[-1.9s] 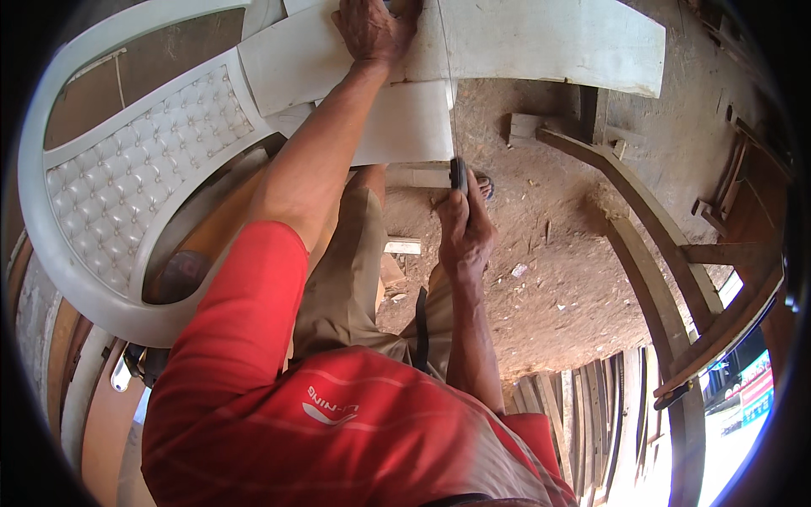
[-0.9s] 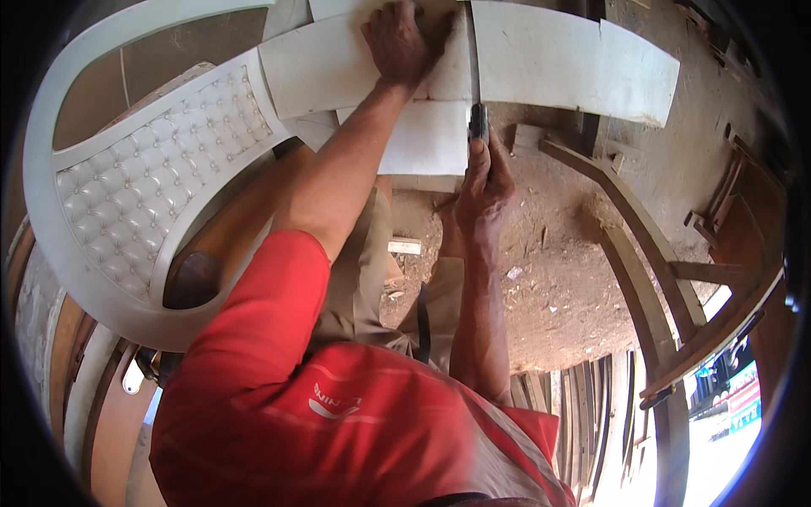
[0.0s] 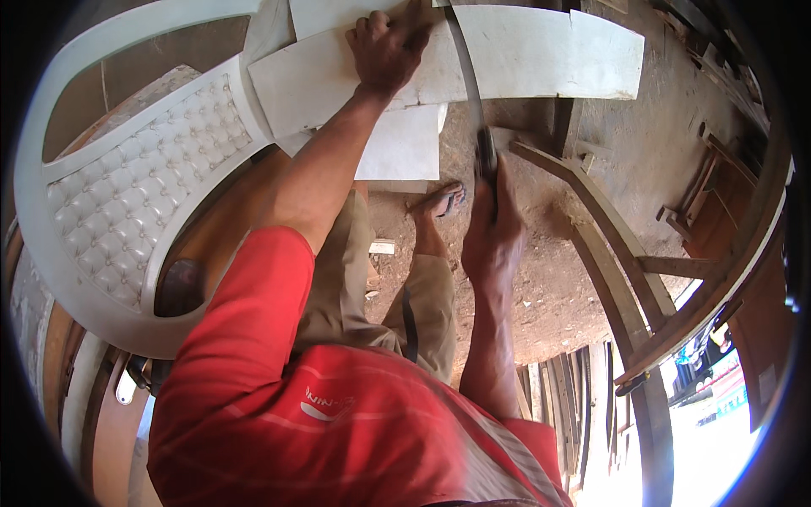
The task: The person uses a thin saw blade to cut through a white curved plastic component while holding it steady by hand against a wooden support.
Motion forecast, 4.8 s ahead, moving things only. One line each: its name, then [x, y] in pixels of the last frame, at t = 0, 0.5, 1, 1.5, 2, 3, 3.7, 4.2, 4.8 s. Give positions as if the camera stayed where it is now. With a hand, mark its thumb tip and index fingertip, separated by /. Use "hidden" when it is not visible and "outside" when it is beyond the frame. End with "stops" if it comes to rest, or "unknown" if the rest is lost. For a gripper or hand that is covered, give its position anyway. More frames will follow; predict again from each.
hand saw with black handle: [475, 101] [460, 63] [464, 68] [476, 138] [474, 119] [481, 160] [480, 141] [481, 151] [481, 159]
long white plywood board: [431, 57] [434, 56] [438, 54] [440, 60] [442, 54] [448, 66] stops
left hand: [424, 32]/[418, 8] [425, 32]/[415, 6] [420, 29]/[414, 4] [427, 33]/[422, 7] [428, 30]/[425, 6] [441, 38]/[443, 16] stops
right hand: [485, 185]/[499, 156] [473, 130]/[487, 106] [475, 138]/[488, 112] [489, 240]/[504, 211] [484, 223]/[500, 193] [489, 265]/[505, 237] [489, 219]/[501, 192] [492, 239]/[502, 213] [496, 250]/[509, 221]

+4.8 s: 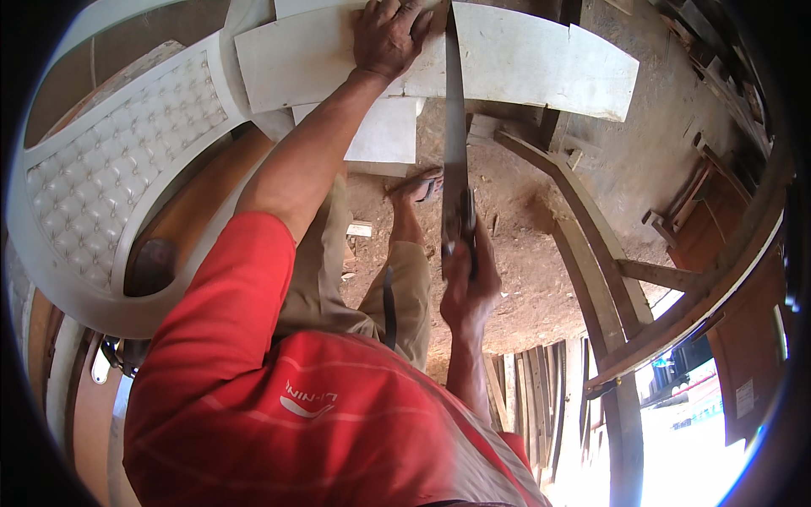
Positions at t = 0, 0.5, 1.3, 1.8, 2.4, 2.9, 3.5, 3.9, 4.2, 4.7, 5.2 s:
hand saw with black handle: [456, 146] [455, 130] [457, 106] [462, 93] [461, 149] [475, 115] [494, 101] [488, 115] [468, 47] [468, 65] [463, 112]
right hand: [465, 242]/[481, 212] [462, 224]/[478, 196] [463, 190]/[476, 165] [471, 175]/[485, 146] [469, 252]/[488, 220] [447, 238]/[496, 185] [498, 220]/[526, 179] [493, 242]/[520, 205] [461, 96]/[481, 74] [456, 124]/[477, 99] [450, 201]/[479, 171]

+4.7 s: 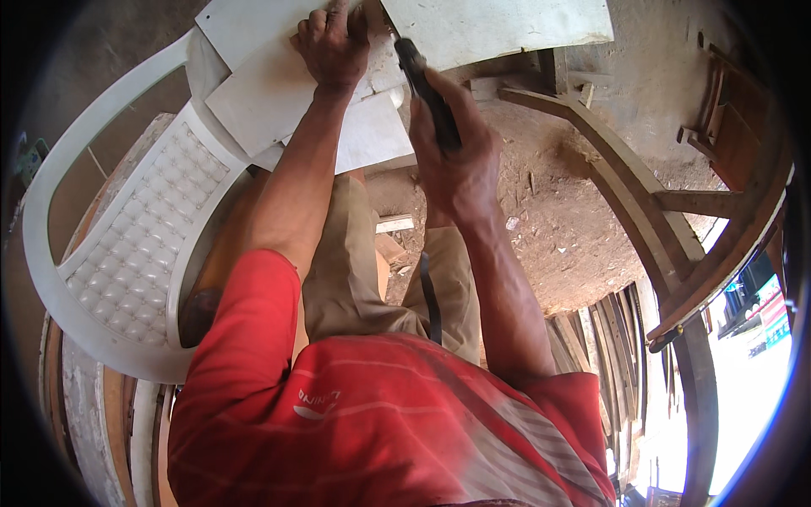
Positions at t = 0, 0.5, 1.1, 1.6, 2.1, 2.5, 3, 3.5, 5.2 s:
hand saw with black handle: [403, 48] [421, 96] [417, 74] [400, 67] [385, 124] hidden hidden hidden hidden
long white plywood board: [383, 44] [378, 48] [380, 49] [361, 52] [340, 49] hidden hidden hidden hidden
left hand: [364, 9]/outside [359, 10]/outside [371, 9]/outside [378, 110]/[344, 59] [313, 105]/[335, 102] [40, 318]/[44, 218] unknown
right hand: [416, 112]/[430, 77] [442, 188]/[459, 149] [432, 147]/[445, 115] [419, 134]/[434, 97] [419, 249]/[443, 192] unknown

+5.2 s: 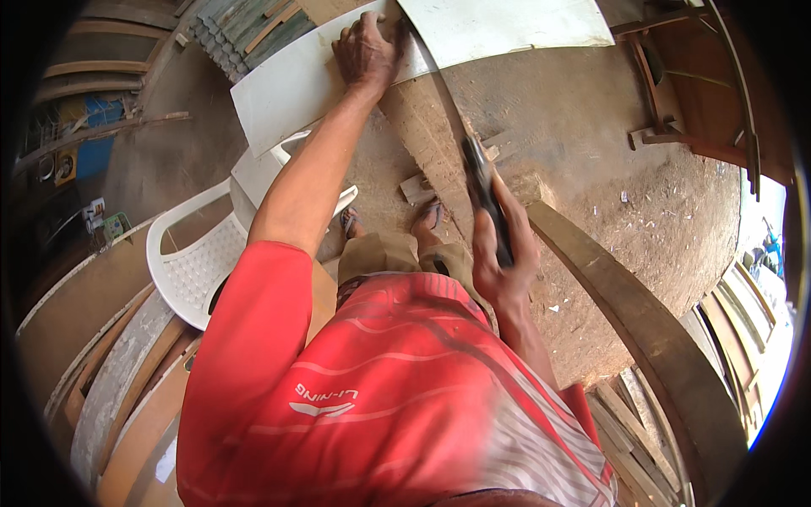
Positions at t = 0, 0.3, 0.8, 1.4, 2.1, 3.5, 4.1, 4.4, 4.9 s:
hand saw with black handle: [454, 120] [404, 55] [416, 52] [424, 85] [461, 137] [488, 172] [487, 174] [489, 172] [493, 171]
long white plywood board: [387, 48] [369, 49] [373, 51] [372, 49] [372, 53] [318, 78] [321, 68] [327, 66] [363, 127]
left hand: [401, 25]/[380, 18] [380, 27]/[360, 22] [368, 25]/[371, 17] [376, 27]/[361, 20] [395, 24]/[382, 18] [391, 20]/[379, 18] [396, 30]/[388, 22] [384, 28]/[324, 7] [355, 69]/[343, 71]
right hand: [475, 203]/[491, 165] [428, 109]/[440, 81] [431, 100]/[445, 72] [448, 156]/[462, 122] [477, 228]/[495, 189] [497, 264]/[517, 234] [492, 288]/[499, 266] [488, 275]/[502, 251] [487, 268]/[503, 245]

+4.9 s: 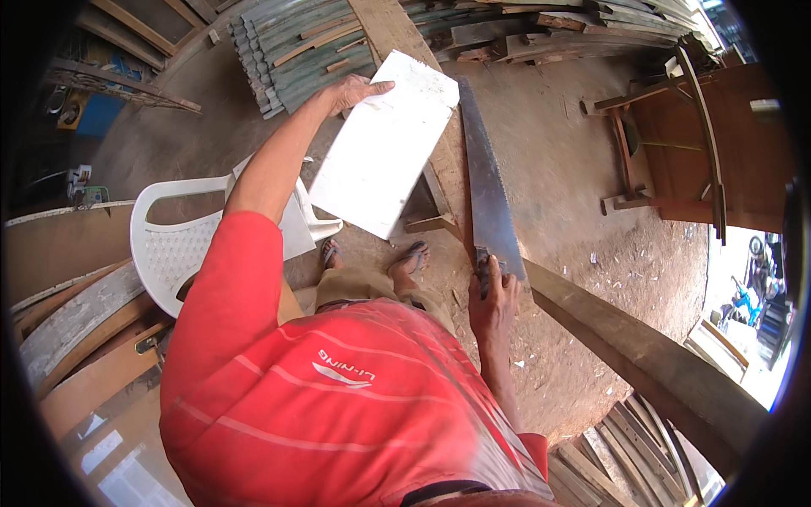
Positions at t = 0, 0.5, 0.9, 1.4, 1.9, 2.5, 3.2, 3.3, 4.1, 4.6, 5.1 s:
long white plywood board: [384, 142] [321, 196] [334, 241] [275, 235] [326, 201] [335, 183] [304, 185] [300, 186] [244, 220] stops
short white rectangular panel: [289, 222] [289, 222] [289, 222] [289, 222] [289, 222] [280, 217] [286, 220] [288, 221] [274, 212] stops
left hand: [395, 88]/[378, 92] [257, 185]/[269, 186] [303, 229]/[320, 232] [335, 221]/[344, 228] [308, 226]/[303, 238] [248, 223]/[248, 240] [255, 218]/[260, 230] [252, 221]/[261, 234] [249, 238]/[244, 250] [257, 231]/[259, 245] [267, 216]/[263, 233]
right hand: [477, 280]/[495, 258] [455, 279]/[476, 255] [390, 246]/[395, 241] [351, 263]/[342, 242] [382, 201]/[385, 203] [387, 181]/[390, 183] [320, 165]/[328, 169] [312, 164]/[320, 168] [281, 180]/[302, 163] [289, 187]/[293, 166] [290, 190]/[299, 171]

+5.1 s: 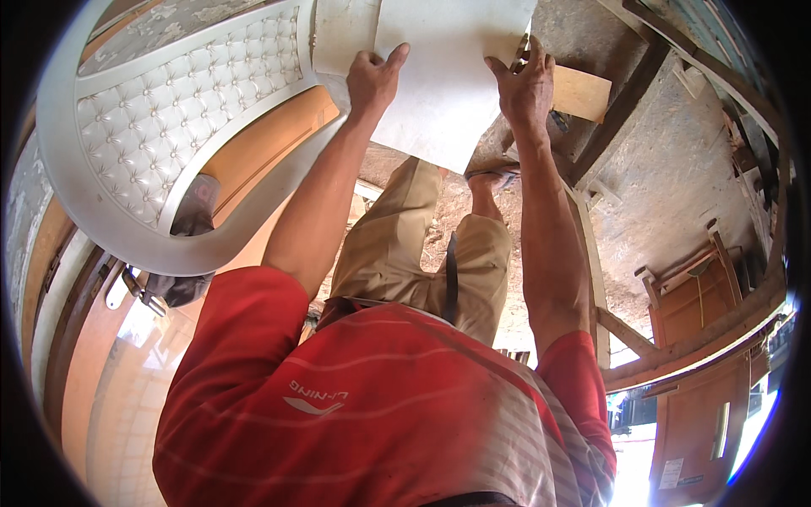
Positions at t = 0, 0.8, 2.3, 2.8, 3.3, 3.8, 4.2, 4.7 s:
left hand: [402, 51]/[375, 70] [415, 43]/[388, 64] [446, 145]/[449, 153] [490, 298]/[505, 295] [500, 349]/[522, 351] [500, 327]/[517, 324] [506, 332]/[513, 323] [461, 313]/[459, 313]
right hand: [488, 58]/[524, 41] [489, 57]/[526, 46] [507, 247]/[521, 238] [524, 323]/[539, 304] [505, 355]/[514, 346] [499, 348]/[506, 340] [511, 352]/[520, 348] [500, 378]/[510, 366]

